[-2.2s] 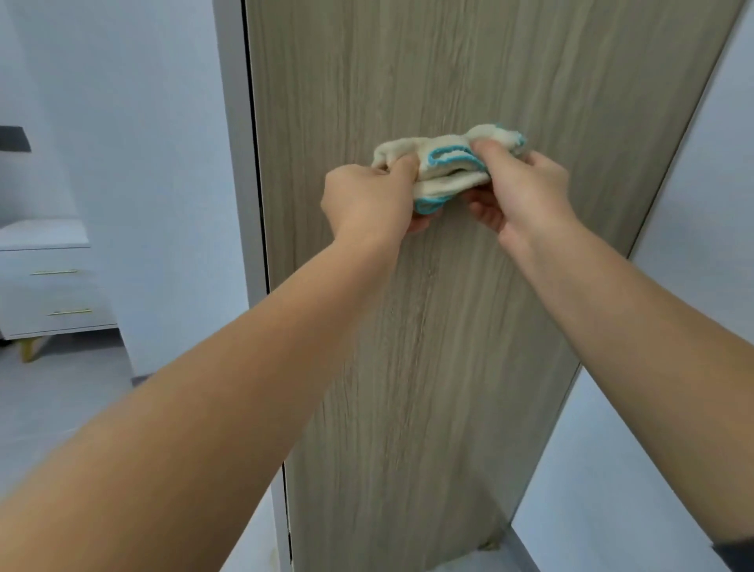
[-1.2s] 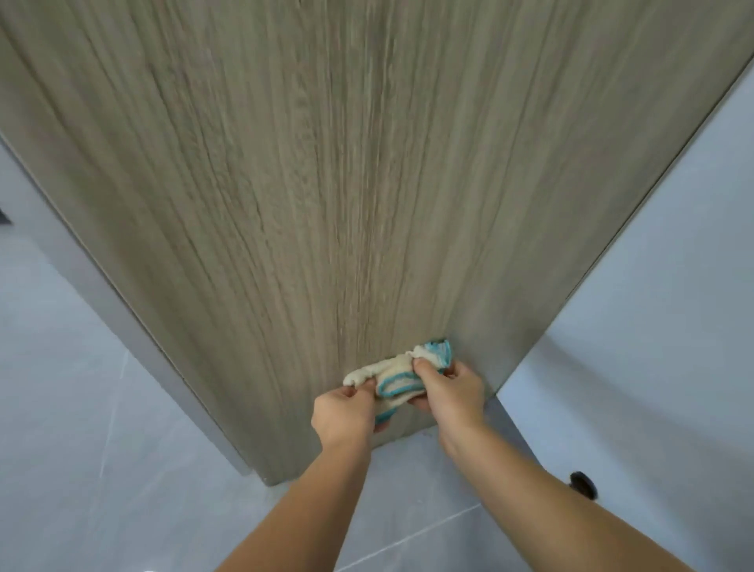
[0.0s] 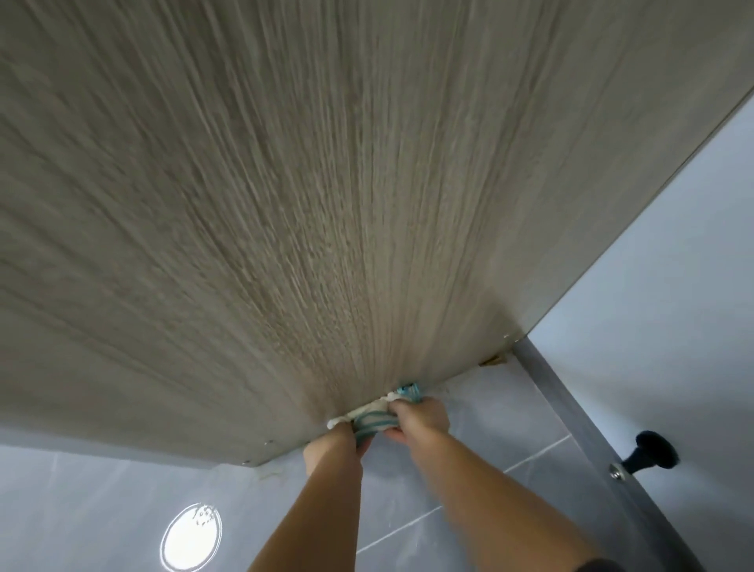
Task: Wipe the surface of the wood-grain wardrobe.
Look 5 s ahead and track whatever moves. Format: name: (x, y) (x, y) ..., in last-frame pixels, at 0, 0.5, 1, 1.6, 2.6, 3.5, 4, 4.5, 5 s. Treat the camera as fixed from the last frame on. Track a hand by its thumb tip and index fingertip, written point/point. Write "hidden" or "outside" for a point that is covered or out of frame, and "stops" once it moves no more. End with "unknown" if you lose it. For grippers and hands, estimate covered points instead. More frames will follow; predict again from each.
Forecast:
cream cloth with teal trim: (375, 415) (329, 414) (363, 366) (426, 395) hidden hidden (576, 263) (496, 356) (492, 359)
right hand: (382, 402)/(392, 405) (349, 397)/(357, 395) (388, 340)/(396, 341) (436, 379)/(443, 390) unknown

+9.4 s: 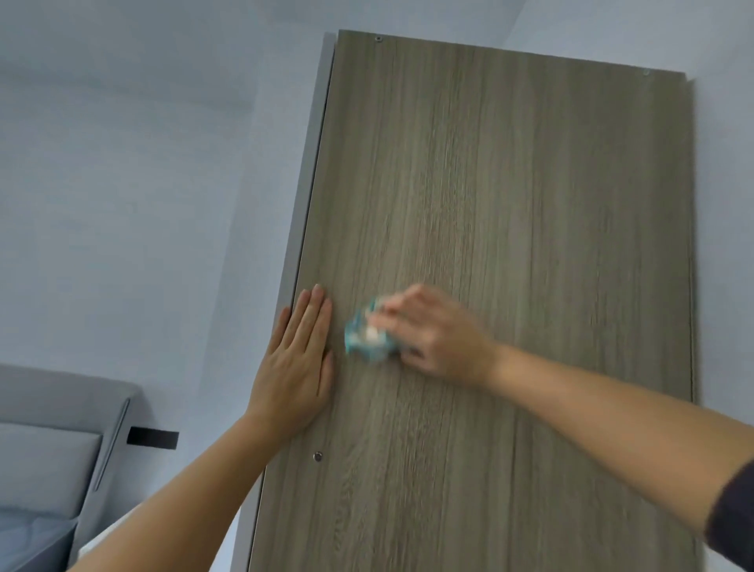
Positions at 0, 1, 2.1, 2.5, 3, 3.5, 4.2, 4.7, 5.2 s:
cream cloth with teal trim: (372, 331) (461, 228) (493, 107) (590, 154) (329, 116) (315, 121) (333, 204) (337, 225) (304, 359)
left hand: (328, 348)/(324, 298) (380, 253)/(362, 210) (375, 239)/(366, 195) (371, 237)/(350, 200) (264, 209)/(258, 186) (281, 254)/(289, 237) (326, 268)/(329, 251) (332, 274)/(338, 257) (319, 311)/(333, 291)
right hand: (391, 341)/(374, 310) (473, 256)/(475, 215) (513, 127)/(512, 96) (584, 183)/(606, 160) (338, 133)/(340, 95) (306, 119)/(307, 107) (327, 203)/(329, 195) (340, 237)/(337, 223) (304, 354)/(309, 355)

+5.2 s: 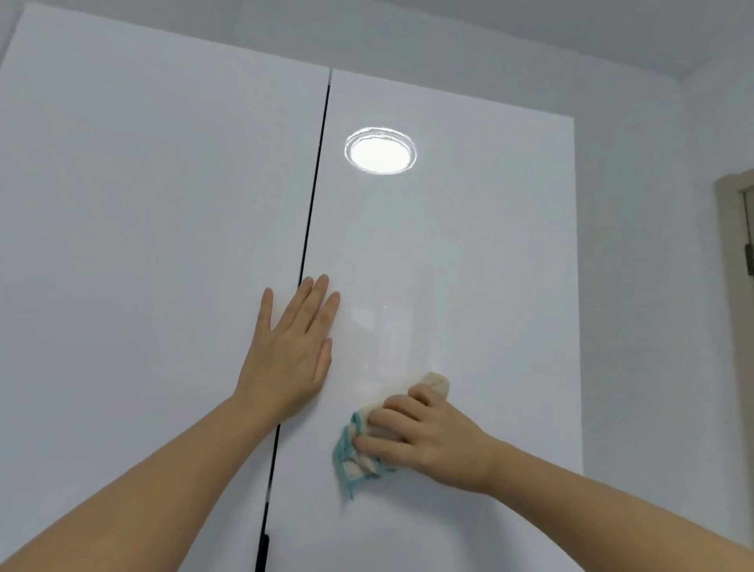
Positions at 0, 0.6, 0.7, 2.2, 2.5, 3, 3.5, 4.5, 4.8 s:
cream cloth with teal trim: (381, 436) (483, 223) (474, 275) outside (390, 302) outside (489, 309) (418, 567) outside
left hand: (324, 336)/(328, 296) (365, 307)/(364, 264) (368, 305)/(363, 265) (342, 371)/(336, 322) (309, 373)/(321, 327) (283, 389)/(288, 336) (368, 380)/(376, 329) (339, 473)/(348, 412) (295, 523)/(310, 455)
right hand: (387, 427)/(362, 428) (501, 236)/(479, 208) (496, 281)/(475, 256) (450, 558)/(435, 566) (407, 315)/(388, 288) outside (501, 320)/(485, 294) (418, 553)/(397, 560) outside

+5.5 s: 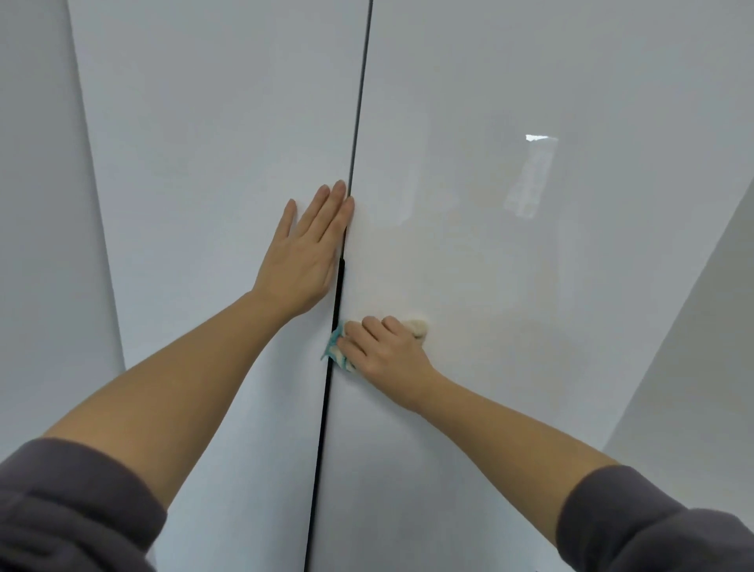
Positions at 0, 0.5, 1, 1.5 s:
cream cloth with teal trim: (365, 343) (338, 410) (207, 420) outside
left hand: (327, 243)/(343, 199) (269, 327)/(288, 297) (194, 422)/(194, 405) outside
right hand: (360, 328)/(354, 336) (338, 410)/(332, 385) (231, 396)/(205, 391) outside

